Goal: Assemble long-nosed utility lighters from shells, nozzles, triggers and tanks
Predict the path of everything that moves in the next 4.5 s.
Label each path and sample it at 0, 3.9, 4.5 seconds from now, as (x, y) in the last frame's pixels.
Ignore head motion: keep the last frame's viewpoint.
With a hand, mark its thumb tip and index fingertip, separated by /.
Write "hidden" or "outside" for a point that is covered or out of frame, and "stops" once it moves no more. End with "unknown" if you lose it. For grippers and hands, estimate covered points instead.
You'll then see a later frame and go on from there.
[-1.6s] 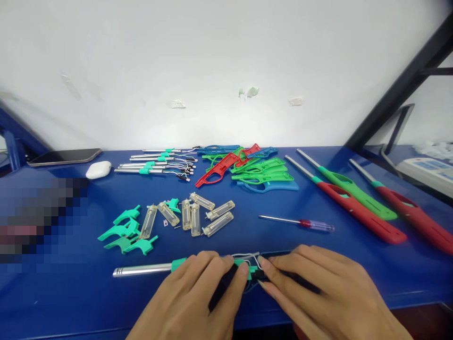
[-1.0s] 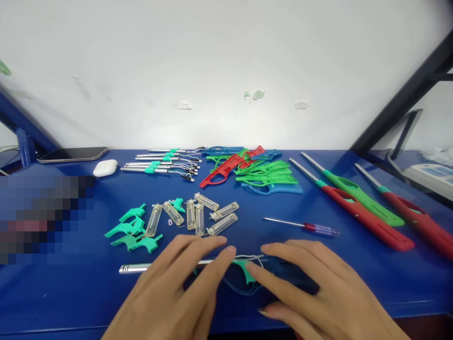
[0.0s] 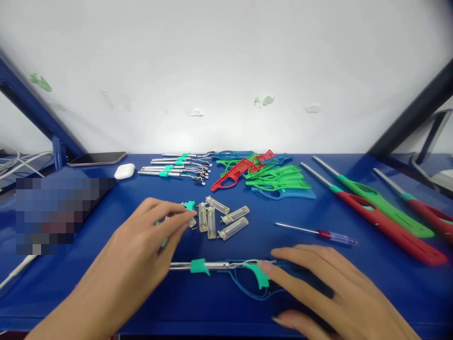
left hand: (188, 223)/(197, 219) (168, 210)/(159, 223) (169, 211)/(159, 223)
right hand: (288, 309)/(262, 271) (229, 213)/(227, 212) (228, 212)/(227, 211)

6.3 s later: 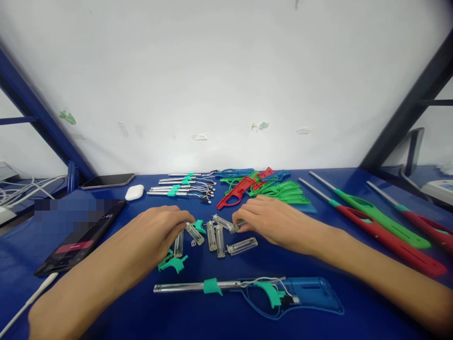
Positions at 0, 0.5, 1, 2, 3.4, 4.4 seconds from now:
clear fuel tank: (240, 226) (239, 225) (238, 228) (236, 229) (239, 214) (237, 218)
small metal valve lever: (193, 243) (193, 243) (193, 243) hidden (221, 216) (226, 217)
left hand: (182, 224)/(195, 228) (182, 224)/(193, 226) (182, 233)/(188, 242) (208, 234)/(206, 249) (218, 211)/(227, 213) (225, 216)/(227, 217)
right hand: (240, 227)/(239, 228) (239, 232)/(237, 228) (239, 234)/(237, 231) (235, 233)/(233, 228) (240, 215)/(236, 211) (242, 216)/(236, 213)

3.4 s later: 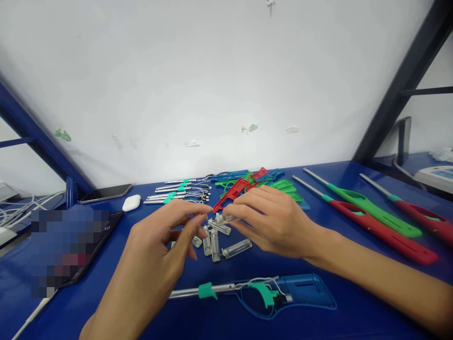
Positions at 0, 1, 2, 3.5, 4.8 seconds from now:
clear fuel tank: (228, 218) (226, 222) (227, 228) (229, 220) (229, 233)
small metal valve lever: (210, 221) (215, 222) (219, 232) (219, 221) (222, 233)
left hand: (206, 217)/(215, 218) (212, 222)/(215, 222) (206, 225)/(170, 259) (218, 214)/(213, 238) (220, 226)/(224, 253)
right hand: (229, 219)/(226, 215) (231, 220)/(225, 217) (231, 223)/(230, 236) (239, 213)/(230, 214) (237, 225)/(226, 228)

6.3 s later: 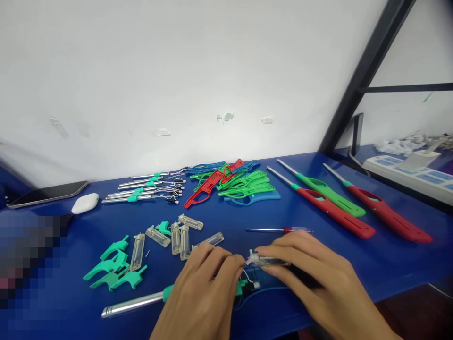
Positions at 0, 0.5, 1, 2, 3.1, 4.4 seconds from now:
clear fuel tank: (266, 260) (267, 264) (265, 268) (265, 269) stops
small metal valve lever: (251, 256) (252, 260) (252, 264) (252, 266) (253, 269) (254, 271)
left hand: (231, 267)/(246, 267) (228, 269)/(244, 268) (228, 274)/(246, 274) (222, 275)/(243, 274) (235, 285)/(241, 269) (236, 291)/(244, 282)
right hand: (269, 263)/(259, 258) (272, 262)/(258, 258) (270, 271)/(252, 259) (278, 269)/(253, 264) (269, 271)/(252, 263) (271, 269)/(251, 267)

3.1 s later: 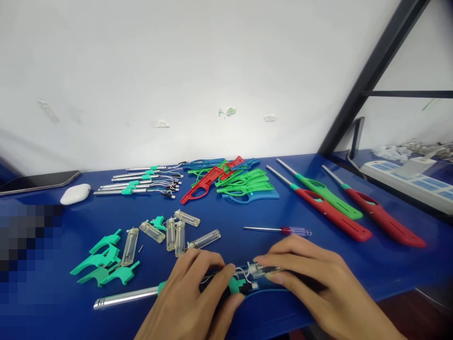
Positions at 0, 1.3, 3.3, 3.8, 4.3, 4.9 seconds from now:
blue shell cover half: (253, 195) (253, 195) (253, 195) (250, 197) (255, 204) (269, 225)
left hand: (231, 284)/(237, 268) (232, 291)/(240, 281) unknown
right hand: (266, 271)/(250, 262) (268, 268)/(248, 266) (282, 251)/(273, 260) (256, 208)/(253, 196) (257, 209)/(253, 197) (277, 232)/(267, 215)

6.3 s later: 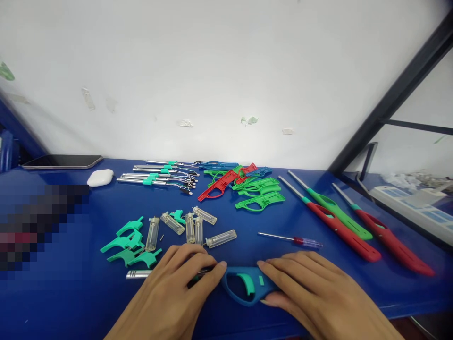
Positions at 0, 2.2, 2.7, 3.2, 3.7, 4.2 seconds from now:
blue lighter body with metal nozzle and green trigger: (231, 280) (218, 277) (217, 280) (218, 285) (201, 280) (196, 289)
blue shell cover half: (260, 282) (258, 282) (256, 278) (254, 281) (241, 274) (232, 270)
left hand: (195, 273)/(230, 268) (176, 275)/(209, 264) unknown
right hand: (274, 301)/(257, 272) (269, 297)/(259, 271) (266, 297)/(256, 266) (255, 290)/(251, 278) (306, 248)/(299, 235) (306, 253)/(304, 237)

